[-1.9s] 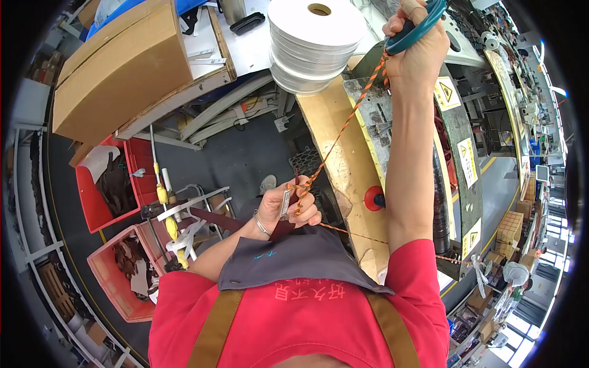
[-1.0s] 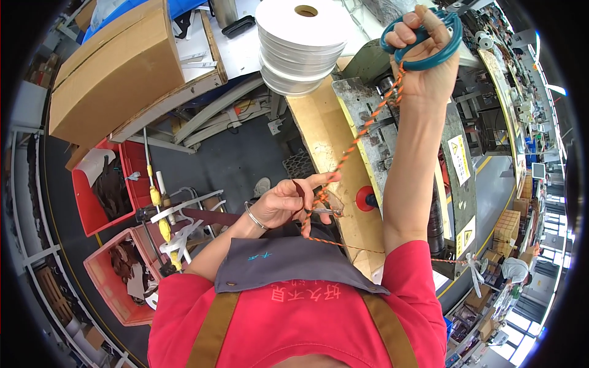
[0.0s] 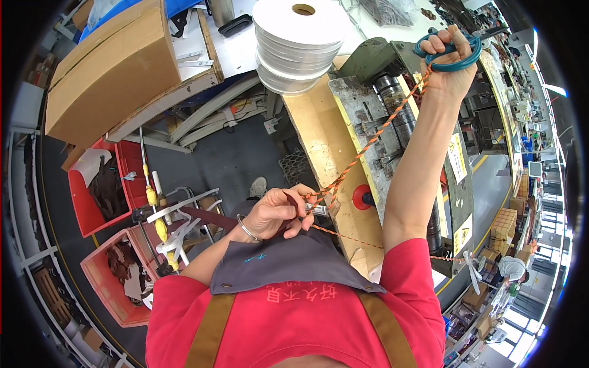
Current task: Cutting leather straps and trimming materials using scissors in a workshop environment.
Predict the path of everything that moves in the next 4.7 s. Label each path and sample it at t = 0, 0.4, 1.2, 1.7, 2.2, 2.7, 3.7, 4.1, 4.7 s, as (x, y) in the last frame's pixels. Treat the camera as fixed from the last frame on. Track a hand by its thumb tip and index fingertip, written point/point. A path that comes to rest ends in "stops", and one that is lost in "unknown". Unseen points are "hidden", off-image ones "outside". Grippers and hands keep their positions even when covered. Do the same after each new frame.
teal-handled scissors: (457, 47) (458, 55) (484, 127) (439, 247) (298, 259) (299, 307) (232, 338) (278, 336) hidden
orange braided cord: (348, 171) (347, 182) (402, 187) (369, 299) (379, 267) (365, 306) (296, 347) (292, 348) (337, 367)
maroon leather strap: (217, 220) (218, 224) (217, 196) hidden hidden hidden (223, 280) stops
small metal clip: (314, 209) (320, 222) hidden hidden hidden (317, 348) (310, 351) outside outside
left hand: (294, 208)/(301, 213) (306, 209)/(316, 209) (284, 173)/(286, 170) (353, 218)/(363, 206) (321, 300)/(326, 296) (314, 341)/(318, 347) (239, 333)/(247, 338) (276, 335)/(273, 329) outside
right hand: (455, 32)/(452, 34) (455, 36)/(452, 41) (497, 125)/(485, 107) (440, 244)/(442, 228) (306, 277)/(307, 262) (311, 311)/(319, 305) (316, 353)/(317, 347) outside/(302, 367) (344, 365)/(343, 362)

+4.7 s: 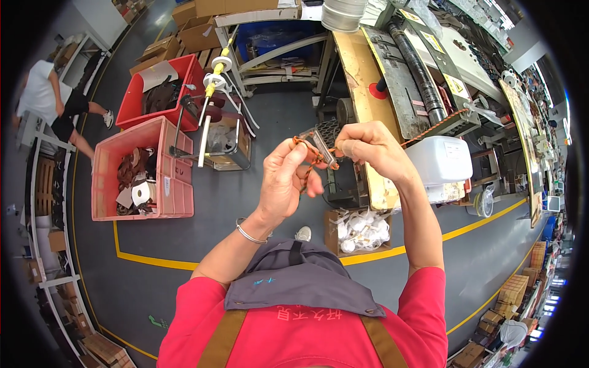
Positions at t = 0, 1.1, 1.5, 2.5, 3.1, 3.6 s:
teal-handled scissors: hidden hidden (263, 123) (289, 154) hidden hidden
orange braided cord: (331, 156) (317, 113) (301, 104) (315, 126) (322, 162) (347, 169)
small metal clip: (319, 147) (279, 121) (274, 100) (267, 112) (268, 165) (300, 184)
left hand: (301, 146)/(316, 151) (289, 102)/(285, 107) (286, 114)/(284, 117) (274, 125)/(277, 122) (269, 174)/(274, 167) (282, 206)/(286, 206)
right hand: (343, 148)/(342, 157) (340, 114)/(338, 122) (313, 96)/(311, 107) (300, 140)/(293, 141) (302, 178)/(298, 175) (314, 174)/(292, 170)

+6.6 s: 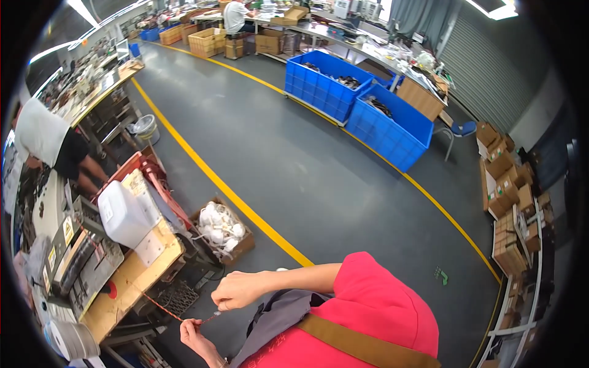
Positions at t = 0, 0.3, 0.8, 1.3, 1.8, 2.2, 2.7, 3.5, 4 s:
teal-handled scissors: hidden hidden (251, 288) hidden hidden hidden (247, 319) (253, 307) hidden
orange braided cord: (170, 314) (173, 311) (196, 308) (198, 306) (197, 302) (187, 312) (177, 320) (155, 324) (180, 306)
left hand: (186, 320)/(192, 322) (182, 314)/(188, 316) (164, 305)/(166, 302) (169, 299)/(169, 296) (170, 300)/(172, 295) (231, 311)/(241, 312) (219, 310)/(225, 309) (217, 307)/(227, 301) (194, 323)/(200, 318)
right hand: (222, 307)/(224, 302) (253, 301)/(252, 293) (290, 273)/(289, 269) (226, 301)/(211, 288) (218, 311)/(224, 312) (217, 332)/(223, 332) (210, 344)/(219, 347) (207, 361)/(215, 362) (219, 335)/(231, 339)

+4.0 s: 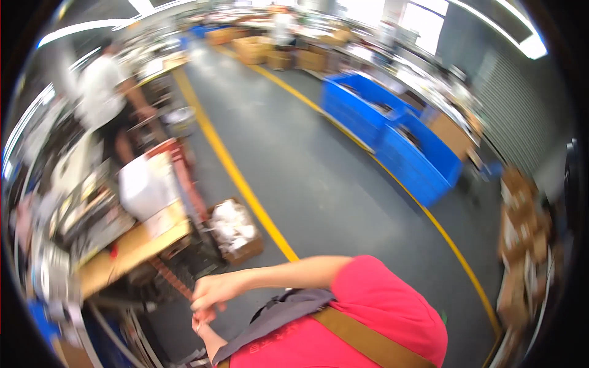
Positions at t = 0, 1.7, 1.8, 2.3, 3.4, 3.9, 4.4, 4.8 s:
teal-handled scissors: hidden (105, 300) (104, 299) (89, 286) (124, 297) (153, 300) (167, 311) (170, 315)
orange braided cord: (175, 281) (124, 278) (123, 277) (119, 259) (144, 300) (141, 252) (169, 304) (171, 308)
left hand: (184, 304)/(191, 300) (145, 318)/(135, 317) (141, 317)/(131, 316) (120, 302)/(109, 301) (121, 292)/(122, 291) (186, 347)/(189, 347) (196, 356)/(194, 355) (207, 356)/(206, 357)
right hand: (197, 308)/(208, 318) (120, 298)/(117, 297) (119, 300)/(118, 300) (105, 292)/(107, 295) (130, 300)/(127, 296) (159, 301)/(156, 302) (169, 313)/(169, 310) (171, 316)/(171, 313)

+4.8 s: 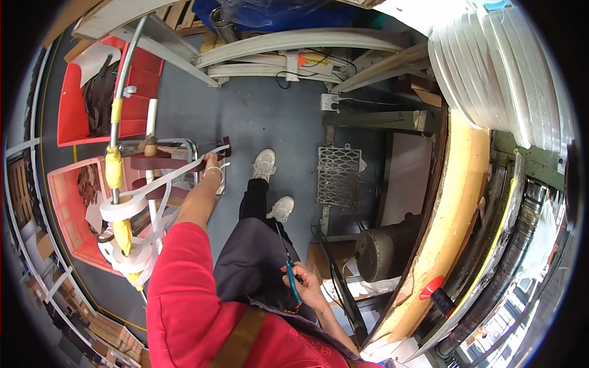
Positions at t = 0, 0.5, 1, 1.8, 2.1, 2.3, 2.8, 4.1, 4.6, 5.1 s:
teal-handled scissors: (289, 269) (292, 256) (298, 224) (275, 190) (282, 194) (278, 191) (268, 209) (392, 230) (421, 247) (428, 272)
orange braided cord: (294, 310) (287, 303) (284, 256) (261, 214) (265, 223) (257, 222) (247, 246) (331, 288) (363, 306) (380, 320)
maroon leather strap: (225, 147) (245, 153) (262, 164) (215, 188) (217, 181) (241, 196) (261, 178) (350, 168) (376, 204) (389, 201)
left hand: (216, 173)/(217, 164) (240, 169)/(240, 162) (250, 175)/(257, 165) (249, 204)/(259, 191) (251, 183)/(255, 180) (259, 187)/(259, 190) (269, 133)/(281, 114) (375, 214)/(371, 205) (417, 243)/(425, 229) (437, 243)/(437, 239)
right hand: (287, 277)/(291, 278) (285, 268)/(285, 263) (286, 218)/(282, 223) (267, 188)/(267, 191) (270, 193)/(273, 196) (266, 192)/(271, 196) (256, 209)/(257, 215) (376, 231)/(375, 224) (411, 249)/(407, 248) (424, 280)/(430, 259)

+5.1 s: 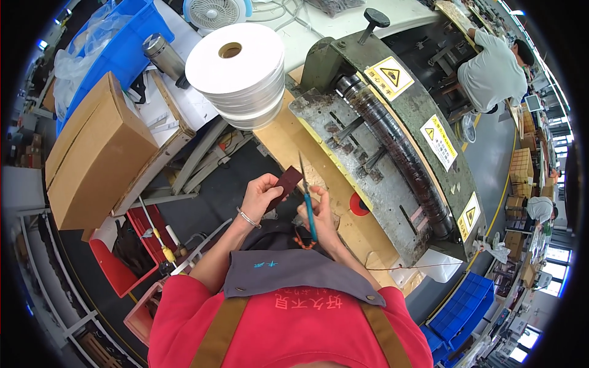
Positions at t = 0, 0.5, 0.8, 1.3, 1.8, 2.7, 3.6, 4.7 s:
teal-handled scissors: (307, 201) (333, 225) (334, 228) (334, 226) (339, 228) (351, 253) stops
orange braided cord: (303, 243) (322, 261) (325, 263) (329, 266) (331, 265) (337, 277) (388, 275) (389, 274)
maroon leather strap: (286, 184) (315, 193) (319, 200) (326, 202) (330, 203) (349, 228) (340, 235) (335, 228)
left hand: (283, 188)/(284, 186) (307, 198)/(313, 193) (313, 204)/(320, 200) (327, 204)/(329, 206) (331, 205)/(332, 209) (350, 231)/(347, 235) (337, 237)/(339, 239) (333, 230)/(336, 233)
right hand: (300, 207)/(308, 194) (321, 230)/(323, 215) (324, 230)/(325, 223) (325, 232)/(325, 218) (332, 232)/(330, 217) (342, 254)/(345, 250) stops

